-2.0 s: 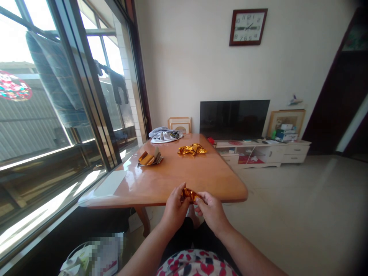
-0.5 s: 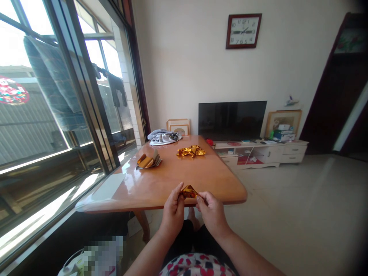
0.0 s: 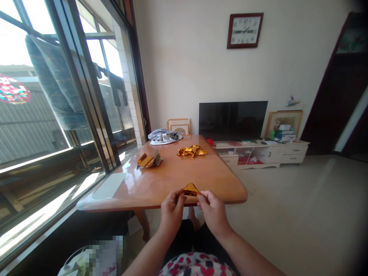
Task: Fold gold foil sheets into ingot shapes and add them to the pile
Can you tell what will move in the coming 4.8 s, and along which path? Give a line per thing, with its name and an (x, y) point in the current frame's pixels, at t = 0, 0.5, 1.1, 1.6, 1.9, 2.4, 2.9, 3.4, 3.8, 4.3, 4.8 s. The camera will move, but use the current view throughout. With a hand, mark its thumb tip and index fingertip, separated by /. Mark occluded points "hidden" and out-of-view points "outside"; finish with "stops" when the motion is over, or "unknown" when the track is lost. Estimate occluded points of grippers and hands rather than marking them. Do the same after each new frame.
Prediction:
gold foil ingot: (190, 190) (190, 181) (190, 167) (189, 160) stops
left hand: (185, 195)/(185, 192) (184, 183)/(186, 184) (187, 169)/(188, 166) (186, 160)/(188, 162) (184, 159)/(186, 162) (182, 158)/(185, 159) (181, 159)/(184, 159) (184, 160)/(185, 161) (184, 159)/(185, 159) (183, 157)/(186, 159) (183, 163)/(184, 163)
right hand: (200, 195)/(198, 196) (198, 183)/(198, 186) (196, 168)/(196, 171) (195, 154)/(196, 161) (193, 153)/(193, 158) (192, 157)/(192, 160) (194, 156)/(193, 161) (194, 156)/(193, 160) (193, 156)/(193, 160) (192, 156)/(193, 161) (191, 157)/(191, 162)

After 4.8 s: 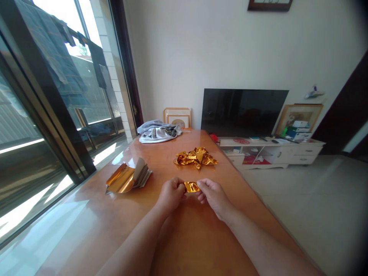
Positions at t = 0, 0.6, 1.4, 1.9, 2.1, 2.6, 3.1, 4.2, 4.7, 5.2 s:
gold foil ingot: (191, 187) (193, 186) (194, 184) (190, 183) (189, 184) (189, 182) (187, 181) (190, 156) (188, 155) hidden
left hand: (184, 187)/(185, 188) (185, 183)/(188, 182) (189, 183)/(189, 185) (182, 178)/(183, 185) (183, 177)/(183, 186) (181, 176)/(183, 184) (180, 176)/(182, 183) (161, 169)/(163, 172) (156, 166)/(158, 170) (150, 163)/(153, 167)
right hand: (198, 182)/(198, 188) (201, 180)/(200, 186) (203, 178)/(201, 187) (198, 186)/(196, 187) (198, 180)/(197, 189) (196, 182)/(195, 185) (198, 181)/(199, 181) (195, 152)/(195, 153) (192, 150)/(190, 152) (194, 157)/(194, 161)

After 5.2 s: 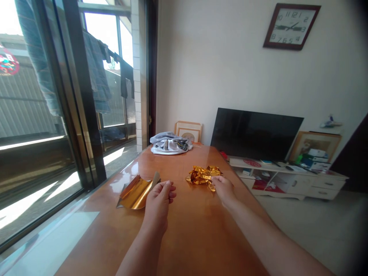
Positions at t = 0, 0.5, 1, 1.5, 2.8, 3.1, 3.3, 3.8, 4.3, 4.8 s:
gold foil sheet with white backing: hidden hidden hidden hidden hidden hidden hidden (167, 197) (180, 208) (195, 220)
left hand: (173, 181)/(173, 184) (148, 182)/(147, 184) (156, 192)/(154, 192) (162, 192)/(154, 194) (154, 202)/(151, 192) (156, 201)/(152, 193) (155, 202)/(152, 197) (156, 203)/(154, 198) (160, 202)/(156, 197) (167, 192)/(157, 180)
right hand: (213, 178)/(212, 182) (221, 207)/(219, 215) (220, 209)/(218, 218) (220, 210)/(217, 219) unknown

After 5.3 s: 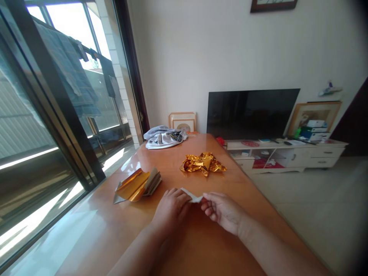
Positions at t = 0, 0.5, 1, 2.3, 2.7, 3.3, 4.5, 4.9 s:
gold foil sheet with white backing: (192, 196) (188, 198) (190, 197) (194, 205) (194, 205) (195, 203) (194, 202) (197, 192)
left hand: (192, 204)/(194, 201) (180, 188)/(183, 193) (177, 187)/(180, 193) (181, 220)/(189, 212) (189, 232)/(189, 223) (189, 219)/(186, 223) (185, 218)/(185, 212) (191, 199)/(186, 209)
right hand: (205, 195)/(204, 201) (205, 192)/(210, 206) (203, 198)/(208, 206) (212, 216)/(206, 215) (210, 218)/(207, 217) (205, 210)/(212, 214) (207, 211)/(212, 213) (206, 197)/(210, 203)

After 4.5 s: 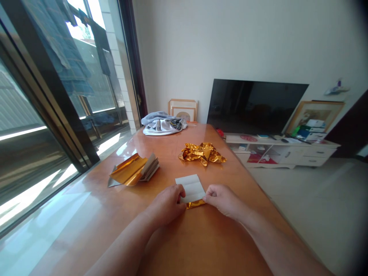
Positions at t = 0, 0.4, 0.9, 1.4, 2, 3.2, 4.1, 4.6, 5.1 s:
gold foil sheet with white backing: (191, 190) (196, 181) (192, 174) (194, 186) (194, 183) (192, 190) (192, 191) (192, 185) (191, 181)
left hand: (182, 204)/(182, 199) (190, 187)/(184, 196) (185, 186)/(185, 184) (188, 191)/(191, 192) (185, 186)/(187, 187) (181, 196)/(183, 196) (181, 198)/(179, 193) (187, 189)/(183, 192) (187, 185)/(186, 181)
right hand: (205, 199)/(209, 202) (205, 186)/(209, 192) (197, 192)/(200, 197) (201, 194)/(196, 183) (199, 196)/(197, 182) (204, 200)/(207, 205) (203, 203)/(206, 204) (200, 196)/(205, 198) (195, 197)/(201, 200)

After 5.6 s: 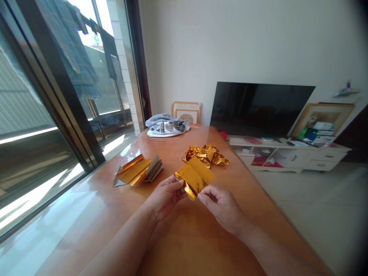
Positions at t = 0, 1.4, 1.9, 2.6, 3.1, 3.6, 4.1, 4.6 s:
gold foil sheet with white backing: (195, 177) (198, 187) (195, 194) (195, 194) (194, 194) (198, 193) stops
left hand: (186, 183)/(187, 179) (190, 192)/(191, 193) (185, 205)/(188, 208) (184, 198)/(184, 200) (180, 199)/(182, 199) (191, 199)/(194, 203) (195, 205)/(194, 210) (194, 205)/(196, 208)
right hand: (201, 197)/(202, 203) (209, 194)/(205, 196) (212, 207)/(209, 209) (207, 199)/(211, 204) (208, 200)/(211, 204) (207, 200)/(210, 203) (208, 188)/(206, 181) (203, 190)/(200, 180)

